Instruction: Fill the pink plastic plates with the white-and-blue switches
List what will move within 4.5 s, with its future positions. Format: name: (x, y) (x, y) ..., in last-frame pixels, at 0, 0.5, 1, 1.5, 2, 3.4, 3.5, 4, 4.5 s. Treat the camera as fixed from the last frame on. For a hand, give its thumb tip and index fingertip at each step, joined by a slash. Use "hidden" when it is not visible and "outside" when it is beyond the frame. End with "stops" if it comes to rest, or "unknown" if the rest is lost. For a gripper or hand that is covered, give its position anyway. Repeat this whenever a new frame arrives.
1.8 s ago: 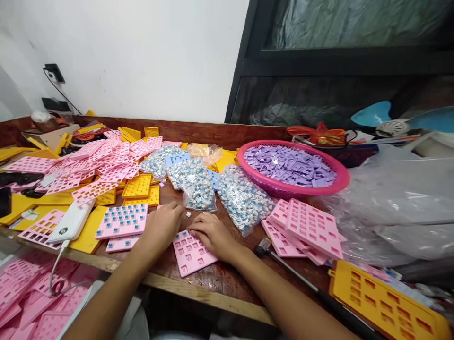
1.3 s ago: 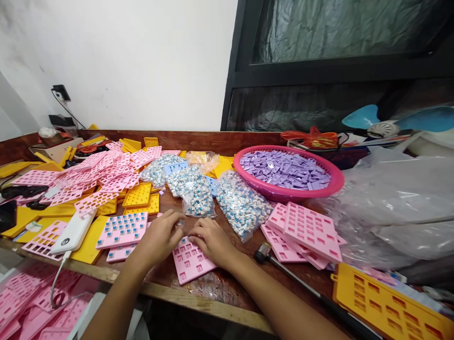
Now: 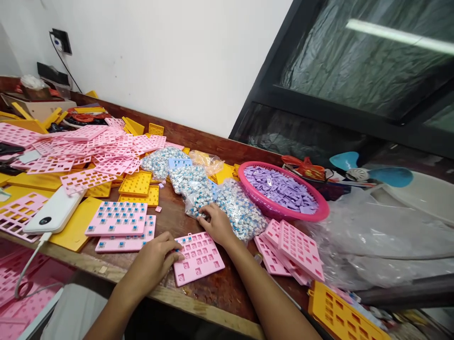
left hand: (180, 251)/(185, 253) (178, 245)/(177, 249) (183, 245)/(179, 247) (179, 244)/(177, 250) (178, 246)/(176, 251) (184, 247)/(188, 249) (183, 247)/(191, 247) (180, 249)/(188, 243) (182, 247)/(185, 250)
right hand: (200, 216)/(199, 213) (199, 238)/(194, 235) (197, 237)/(193, 235) (198, 237)/(194, 235) (199, 223)/(196, 221) (199, 235)/(200, 237) stops

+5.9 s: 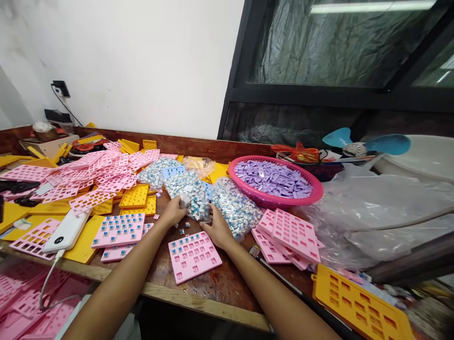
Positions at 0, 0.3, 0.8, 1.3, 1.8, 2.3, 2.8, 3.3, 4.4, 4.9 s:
pink plastic plate with square holes: (194, 256) (194, 256) (194, 256) (194, 256) (194, 256) (194, 256) (194, 256) (194, 259) (194, 257) (183, 265)
left hand: (186, 211)/(187, 203) (187, 213)/(188, 203) (186, 214)/(188, 206) (181, 217)/(181, 212) (177, 227)/(187, 228) (183, 230)/(186, 231) (183, 229)/(190, 231) (187, 248)/(192, 250) (184, 248)/(188, 252) (168, 239)/(182, 229)

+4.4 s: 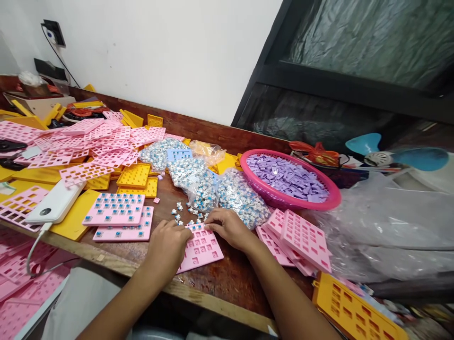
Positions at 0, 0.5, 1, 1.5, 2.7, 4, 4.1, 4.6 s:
pink plastic plate with square holes: (196, 247) (183, 254) (184, 254) (182, 253) (179, 251) (182, 253) stops
left hand: (187, 237)/(190, 242) (169, 225)/(184, 217) (173, 222)/(181, 222) (173, 219)/(179, 220) (159, 244)/(163, 246) (163, 243)/(172, 249) (164, 244)/(172, 250) (168, 231)/(175, 232)
right hand: (205, 225)/(205, 228) (201, 217)/(197, 216) (202, 220)/(196, 217) (188, 246)/(180, 244) (185, 244)/(180, 246) (184, 241)/(181, 243) stops

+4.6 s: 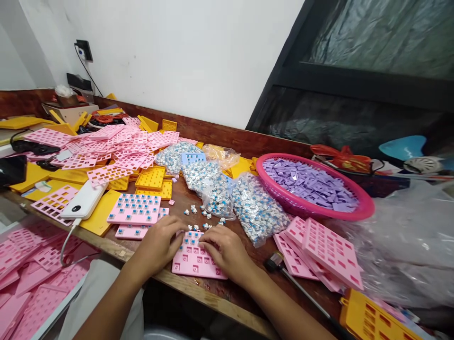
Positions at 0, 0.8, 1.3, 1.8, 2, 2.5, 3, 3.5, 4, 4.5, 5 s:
pink plastic plate with square holes: (199, 255) (198, 255) (195, 259) (197, 259) (198, 258) (198, 257) (198, 256) (198, 257) (212, 255) stops
white-and-blue switch: hidden hidden hidden hidden hidden hidden hidden hidden (187, 211) (199, 236) (204, 248)
left hand: (185, 233)/(191, 234) (180, 221)/(188, 224) (184, 239)/(192, 240) (187, 248)/(190, 250) (188, 248)/(190, 251) (190, 249)/(190, 250) (188, 247)/(189, 250) (195, 261)/(192, 258) (188, 213)/(189, 211) (202, 238)/(201, 237) (204, 252)/(203, 250)
right hand: (201, 242)/(198, 244) (201, 227)/(190, 232) (215, 240)/(206, 235) (205, 251)/(198, 249) (205, 249)/(198, 249) (206, 248)/(202, 250) (212, 224)/(207, 216) (217, 225)/(211, 225) (221, 221)/(210, 216) (220, 223)/(212, 220) (225, 240)/(218, 239)

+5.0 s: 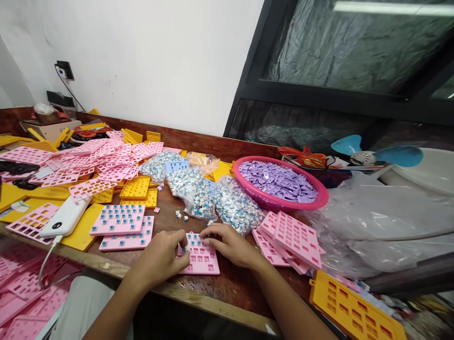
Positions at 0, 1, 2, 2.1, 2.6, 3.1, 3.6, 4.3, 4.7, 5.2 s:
white-and-blue switch: hidden (209, 222) (215, 225) (215, 224) (211, 237) (210, 241) (210, 243) hidden hidden hidden
white-and-blue switch: hidden hidden hidden hidden hidden (213, 223) (213, 223) (213, 224) (214, 222) (200, 244)
left hand: (186, 253)/(185, 251) (188, 248)/(189, 250) (183, 219)/(189, 218) (185, 221)/(191, 220) (198, 245)/(198, 245) (197, 250)/(196, 250) (198, 248)/(196, 252) (196, 248)/(194, 252) (179, 220)/(183, 221) (179, 213)/(183, 212)
right hand: (205, 239)/(199, 239) (205, 242)/(202, 248) (216, 227)/(215, 222) (216, 229)/(212, 222) (212, 240)/(209, 238) (212, 244)/(208, 243) (210, 243)/(210, 243) (214, 225)/(212, 221) (216, 226)/(214, 225) (204, 249)/(198, 245)

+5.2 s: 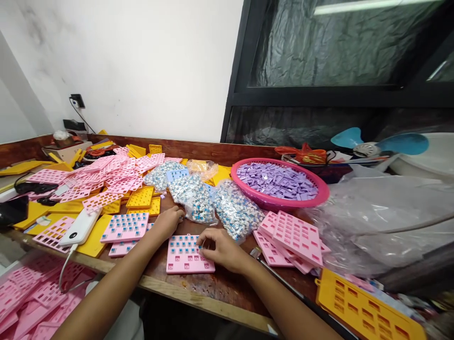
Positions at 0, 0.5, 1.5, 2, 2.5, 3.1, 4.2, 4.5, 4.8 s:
white-and-blue switch: hidden hidden (218, 231) (214, 228) (212, 230) (198, 249) (183, 266) stops
left hand: (180, 219)/(184, 218) (175, 255)/(177, 258) (176, 253)/(177, 259) (176, 212)/(177, 215) (179, 219)/(181, 218) (172, 263)/(176, 267) (167, 269)/(168, 278) (164, 279)/(172, 277) (164, 294)/(174, 275)
right hand: (203, 251)/(197, 247) (201, 251)/(195, 251) (218, 224)/(215, 224) (216, 230)/(211, 228) (212, 229)/(207, 231) (195, 250)/(196, 249) (183, 259)/(186, 263) stops

